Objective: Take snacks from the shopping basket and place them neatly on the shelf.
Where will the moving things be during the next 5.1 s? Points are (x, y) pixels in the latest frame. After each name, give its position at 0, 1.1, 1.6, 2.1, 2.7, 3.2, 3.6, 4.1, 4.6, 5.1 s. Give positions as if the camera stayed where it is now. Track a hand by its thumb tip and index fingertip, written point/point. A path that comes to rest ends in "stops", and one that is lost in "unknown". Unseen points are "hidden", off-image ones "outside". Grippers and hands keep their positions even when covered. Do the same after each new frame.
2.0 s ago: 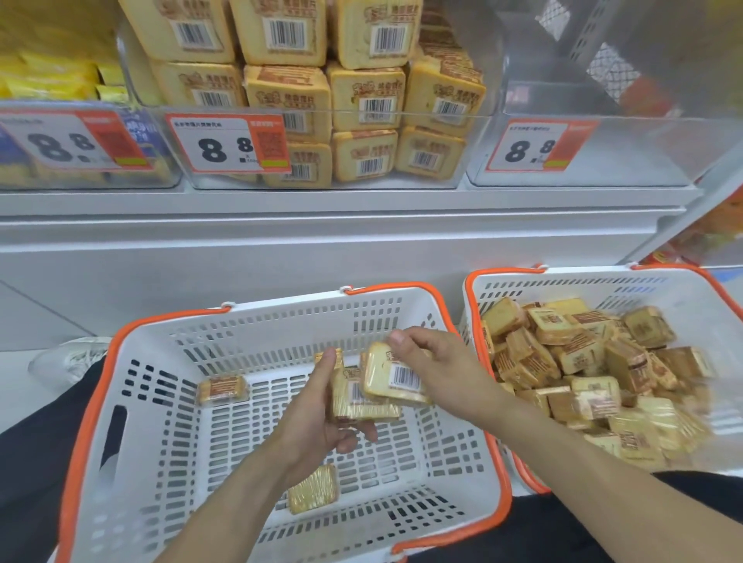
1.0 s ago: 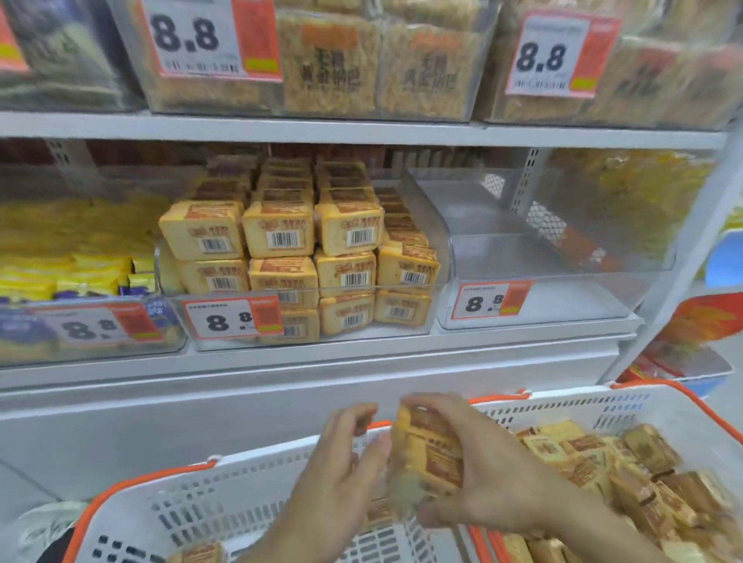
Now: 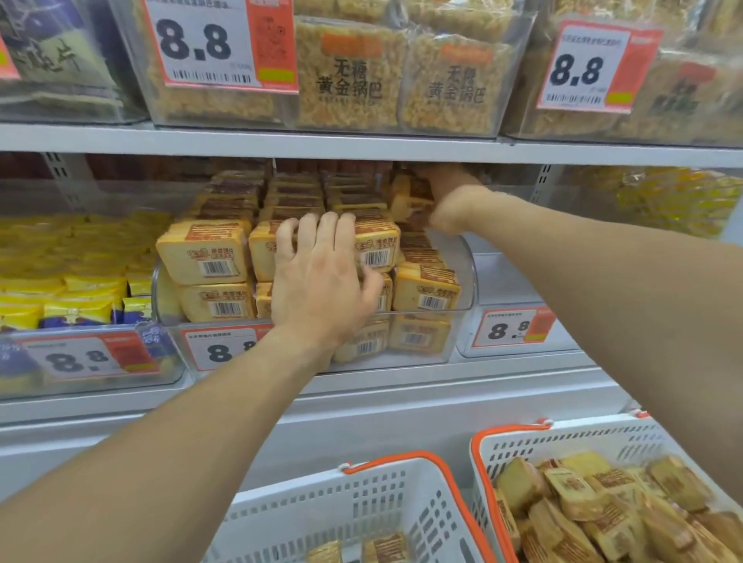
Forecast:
yellow wrapped snack pack: (410, 200) hidden hidden (406, 205) (400, 198) (393, 195) (397, 198) (402, 202) stops
left hand: (364, 263)/(343, 224) (365, 266)/(341, 224) (365, 265)/(340, 223) (364, 264)/(340, 221) (364, 265)/(340, 223) (365, 265)/(341, 223) (364, 265)/(342, 222) (371, 266)/(361, 220) outside outside
right hand: (406, 223)/(402, 178) (401, 228)/(386, 174) (393, 217)/(381, 177) (401, 227)/(403, 177) (392, 222)/(392, 173) (387, 200)/(385, 168) (392, 210)/(383, 173) (462, 249)/(456, 240) outside outside/(321, 545)

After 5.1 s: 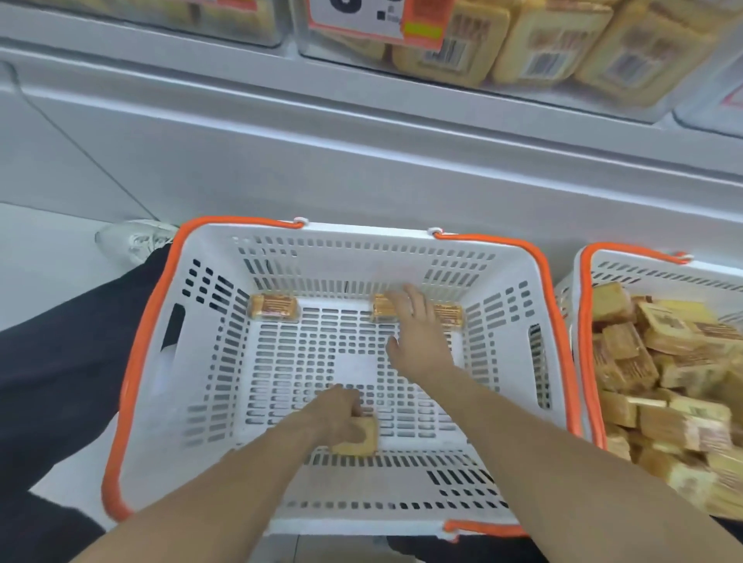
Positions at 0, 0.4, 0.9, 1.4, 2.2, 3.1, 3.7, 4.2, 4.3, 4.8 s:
yellow wrapped snack pack: (355, 436) (360, 407) (402, 354) (441, 357) (495, 390) outside outside hidden hidden hidden
yellow wrapped snack pack: (385, 306) (387, 332) (506, 350) (502, 335) (511, 360) outside outside outside outside outside
left hand: (361, 431)/(358, 407) (366, 402)/(355, 410) (390, 322)/(419, 341) (458, 386)/(451, 323) (532, 407)/(483, 313) (548, 119)/outside (545, 112)/outside (539, 116)/outside (542, 117)/outside (562, 106)/outside
right hand: (392, 338)/(389, 293) (388, 338)/(392, 313) (521, 315)/(504, 356) (545, 332)/(514, 317) (519, 338)/(465, 336) outside outside outside outside outside

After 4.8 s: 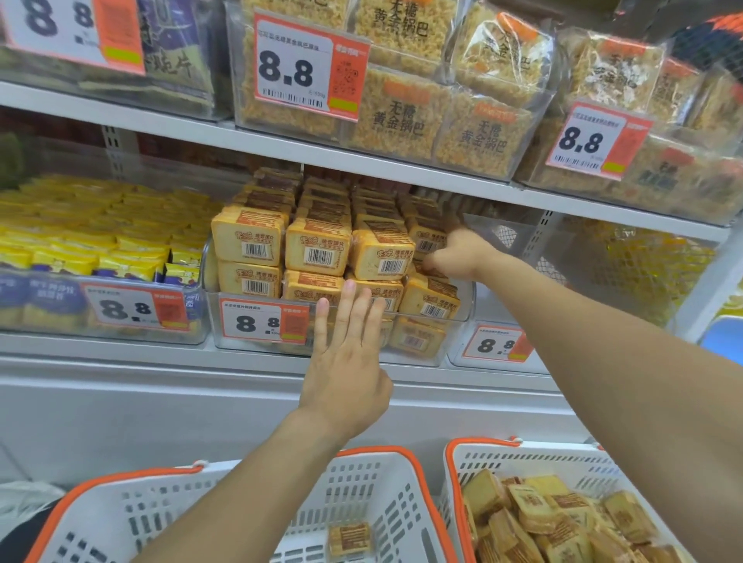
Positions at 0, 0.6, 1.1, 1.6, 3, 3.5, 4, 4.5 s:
yellow wrapped snack pack: outside outside outside outside outside (485, 238) (440, 236) (437, 232)
yellow wrapped snack pack: (349, 539) (336, 540) outside outside outside (462, 273) (435, 261) (431, 260)
left hand: (377, 368)/(375, 300) outside/(206, 532) outside outside outside (399, 316)/(398, 295) (409, 294)/(402, 226) (411, 279)/(398, 221)
right hand: (428, 263)/(435, 238) (337, 555)/(336, 538) outside/(356, 538) outside outside (465, 302)/(463, 226) (440, 272)/(445, 222) (435, 274)/(447, 224)

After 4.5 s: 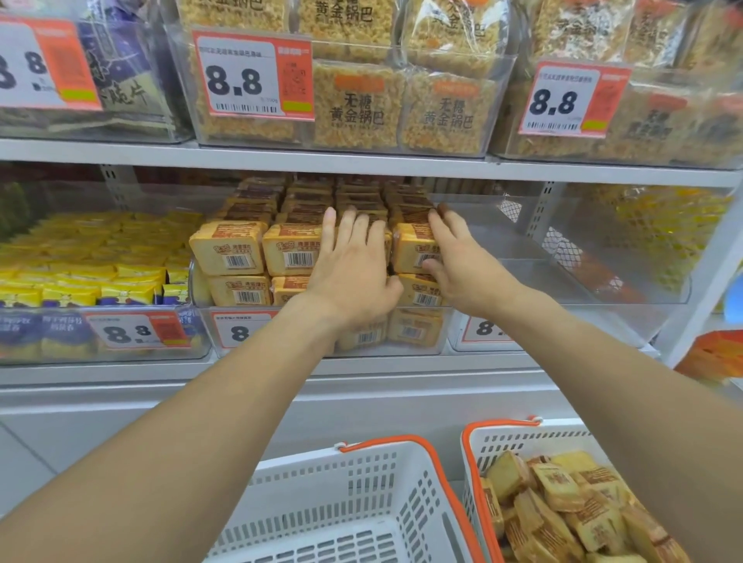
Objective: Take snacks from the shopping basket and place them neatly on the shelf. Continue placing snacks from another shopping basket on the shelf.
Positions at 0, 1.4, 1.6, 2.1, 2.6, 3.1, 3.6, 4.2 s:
white shopping basket with orange handles: (342, 511) (342, 511) outside outside outside (245, 515) stops
white shopping basket with orange handles: (569, 497) outside outside (639, 562) outside (563, 487) stops
small yellow cracker pack: hidden hidden hidden hidden hidden hidden (458, 478) (540, 485)
small yellow cracker pack: hidden hidden hidden hidden hidden (488, 484) (494, 487) (598, 450)
left hand: (396, 271)/(378, 214) (392, 539)/outside outside outside/(433, 541) outside/(396, 533) (471, 510)/(466, 483) (513, 559)/(469, 474) (551, 467)/(533, 465)
right hand: (422, 262)/(429, 210) (448, 523)/(470, 485) (466, 549)/(490, 555) (450, 547)/(466, 545) (400, 540)/(418, 554) (492, 460)/(494, 468) (497, 522)/(479, 466) (628, 495)/(574, 441)

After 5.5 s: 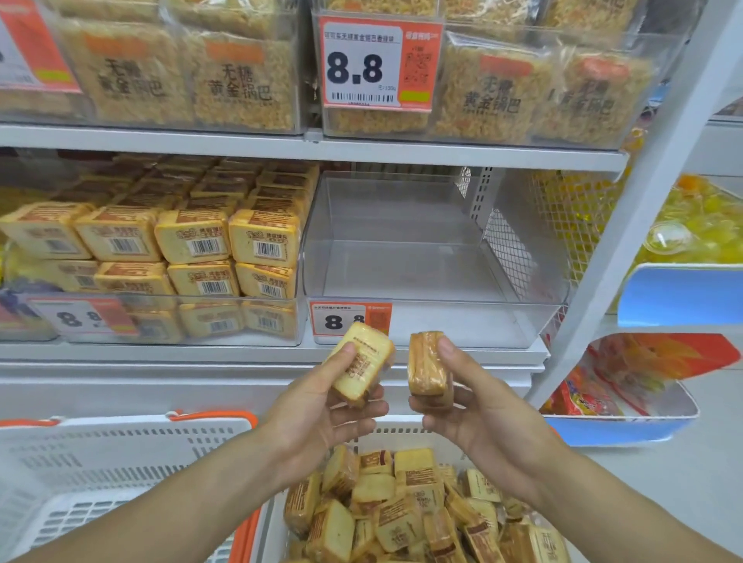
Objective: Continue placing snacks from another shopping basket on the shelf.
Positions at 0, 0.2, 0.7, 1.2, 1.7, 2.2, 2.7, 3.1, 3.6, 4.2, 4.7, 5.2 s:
small yellow cracker pack: (360, 361) (360, 391) (351, 390) (371, 340) (382, 244) (360, 233) (350, 228) stops
small yellow cracker pack: (428, 366) (421, 375) (391, 385) (402, 351) (376, 253) (359, 253) (348, 245) stops
small yellow cracker pack: hidden hidden hidden hidden hidden hidden hidden outside outside (383, 550) (362, 435) (368, 404)
small yellow cracker pack: hidden hidden hidden hidden hidden hidden hidden hidden hidden (438, 474) (453, 394) (454, 390)
left hand: (355, 351)/(376, 374) (371, 385)/(356, 374) (402, 425)/(369, 370) (344, 334)/(352, 297) (339, 360)/(348, 305) (334, 358)/(345, 337) (332, 359)/(342, 347) (337, 374)/(346, 355) outside (395, 507)/(384, 526) (380, 419)/(381, 428) (386, 393)/(378, 397)
right hand: (431, 343)/(407, 370) (398, 369)/(430, 342) (407, 373)/(410, 365) (395, 366)/(393, 324) (367, 256)/(390, 231) (359, 255)/(362, 228) (352, 238)/(365, 208) (387, 326)/(388, 330) (422, 560)/(421, 496) (439, 458)/(434, 450) (464, 373)/(437, 394) (437, 382)/(438, 385)

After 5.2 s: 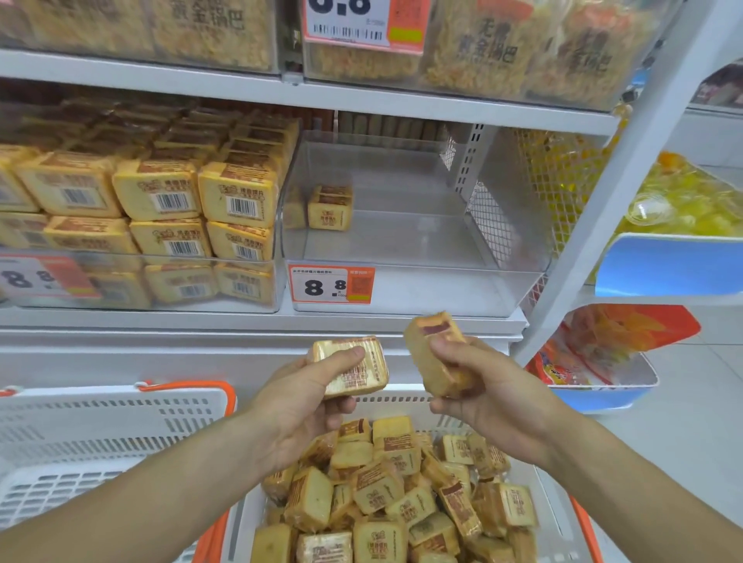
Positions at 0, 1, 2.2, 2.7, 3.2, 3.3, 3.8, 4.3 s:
small yellow cracker pack: (349, 367) (366, 397) (350, 220) (337, 220) (330, 220) stops
small yellow cracker pack: (438, 353) (401, 372) (348, 230) (339, 238) (328, 238) stops
left hand: (368, 357)/(359, 363) (363, 323)/(417, 374) (323, 318)/(309, 238) (324, 303)/(308, 237) (326, 308)/(308, 240) (325, 313)/(313, 243) (330, 490)/(326, 465) outside/(332, 519)
right hand: (421, 343)/(420, 350) (396, 414)/(404, 341) (345, 229)/(363, 218) (333, 247)/(355, 211) (351, 174)/(355, 192) (370, 210)/(380, 256) (384, 549)/(387, 509) (375, 552)/(395, 506)

